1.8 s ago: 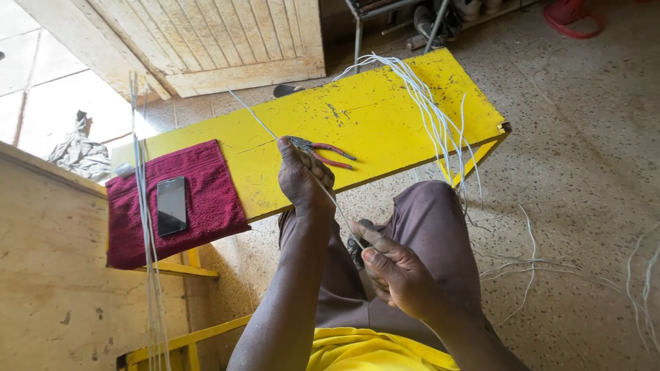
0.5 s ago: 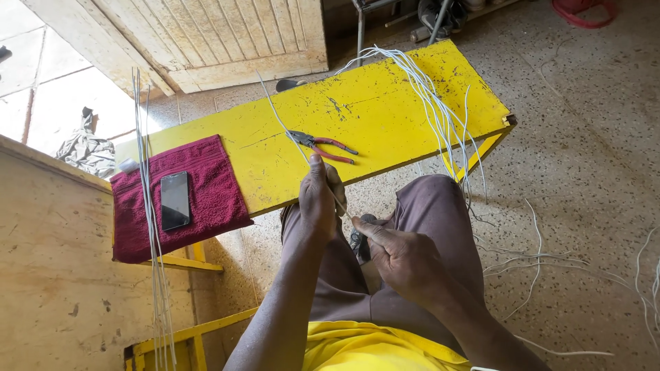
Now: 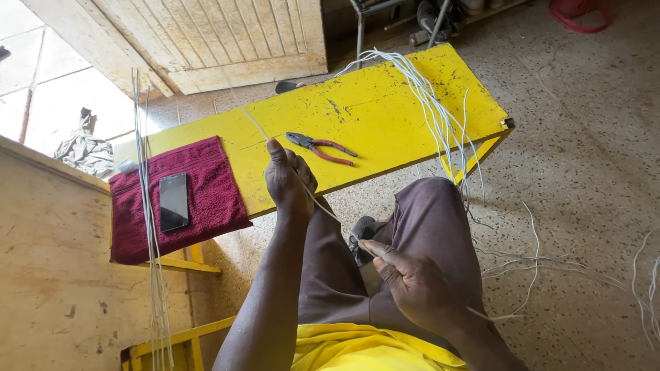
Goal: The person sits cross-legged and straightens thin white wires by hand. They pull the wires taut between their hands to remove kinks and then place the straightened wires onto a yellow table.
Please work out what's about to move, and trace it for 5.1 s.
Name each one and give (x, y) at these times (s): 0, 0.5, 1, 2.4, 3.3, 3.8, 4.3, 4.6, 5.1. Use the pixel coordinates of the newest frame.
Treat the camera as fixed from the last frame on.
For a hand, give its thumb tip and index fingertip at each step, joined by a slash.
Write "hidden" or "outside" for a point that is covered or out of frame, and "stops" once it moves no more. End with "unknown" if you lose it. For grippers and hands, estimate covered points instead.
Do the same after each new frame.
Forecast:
thin white wire: (328, 212) (337, 207) (345, 199) (329, 214) (347, 216) (340, 223) (338, 225) (338, 229) (325, 212)
left hand: (273, 143)/(291, 173) (293, 136)/(305, 168) (299, 131)/(320, 157) (267, 138)/(287, 167) (290, 149)/(310, 180) (309, 152)/(319, 183) (305, 153)/(319, 184) (309, 155)/(319, 187) (266, 140)/(281, 167)
right hand: (376, 264)/(362, 240) (373, 257)/(353, 252) (374, 252)/(354, 245) (361, 258)/(353, 235) (364, 255)/(360, 224) (354, 269)/(345, 231) (354, 266)/(344, 236) (360, 266)/(347, 239) (384, 275)/(366, 256)

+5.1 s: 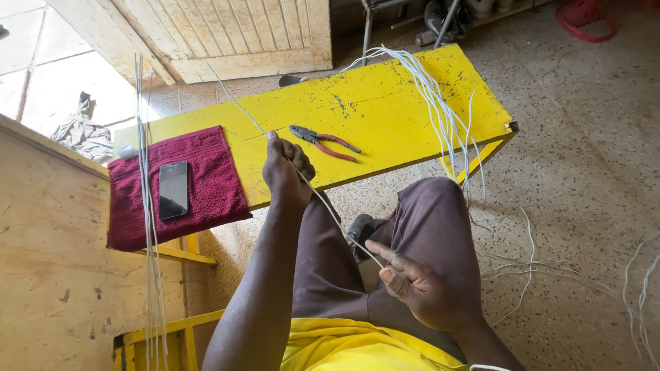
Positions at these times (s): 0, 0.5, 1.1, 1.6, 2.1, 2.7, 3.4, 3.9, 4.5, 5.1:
thin white wire: (327, 206) (323, 191) (328, 186) (331, 205) (337, 206) (347, 193) (356, 200) (357, 204) (360, 203) (341, 204)
left hand: (271, 131)/(285, 159) (272, 130)/(293, 152) (276, 130)/(299, 149) (296, 139)/(305, 167) (300, 136)/(306, 164) (307, 140)/(329, 158) (312, 146)/(335, 165) (328, 154)/(340, 175) (331, 161)/(345, 178) (304, 141)/(325, 145)
right hand: (384, 272)/(366, 252) (388, 267)/(368, 241) (398, 251)/(379, 230) (390, 275)/(375, 247) (372, 272)/(359, 241) (406, 266)/(393, 240) (431, 278)/(418, 254) (391, 252)/(376, 221) (401, 262)/(388, 232) (396, 279)/(381, 278)

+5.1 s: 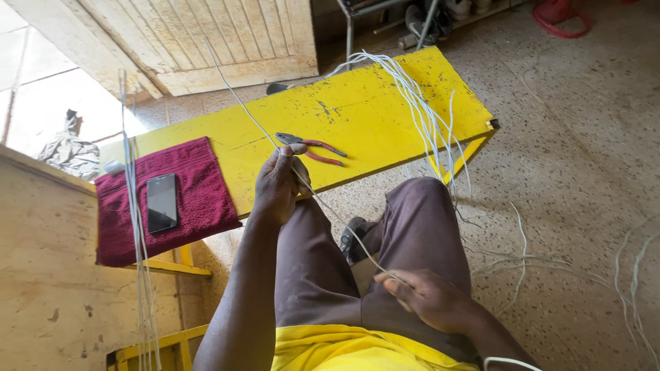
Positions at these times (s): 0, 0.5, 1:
left hand: (287, 147)/(309, 150) (252, 131)/(274, 163) (244, 124)/(268, 158)
right hand: (386, 278)/(372, 279) (378, 276)/(369, 244) (370, 281)/(358, 250)

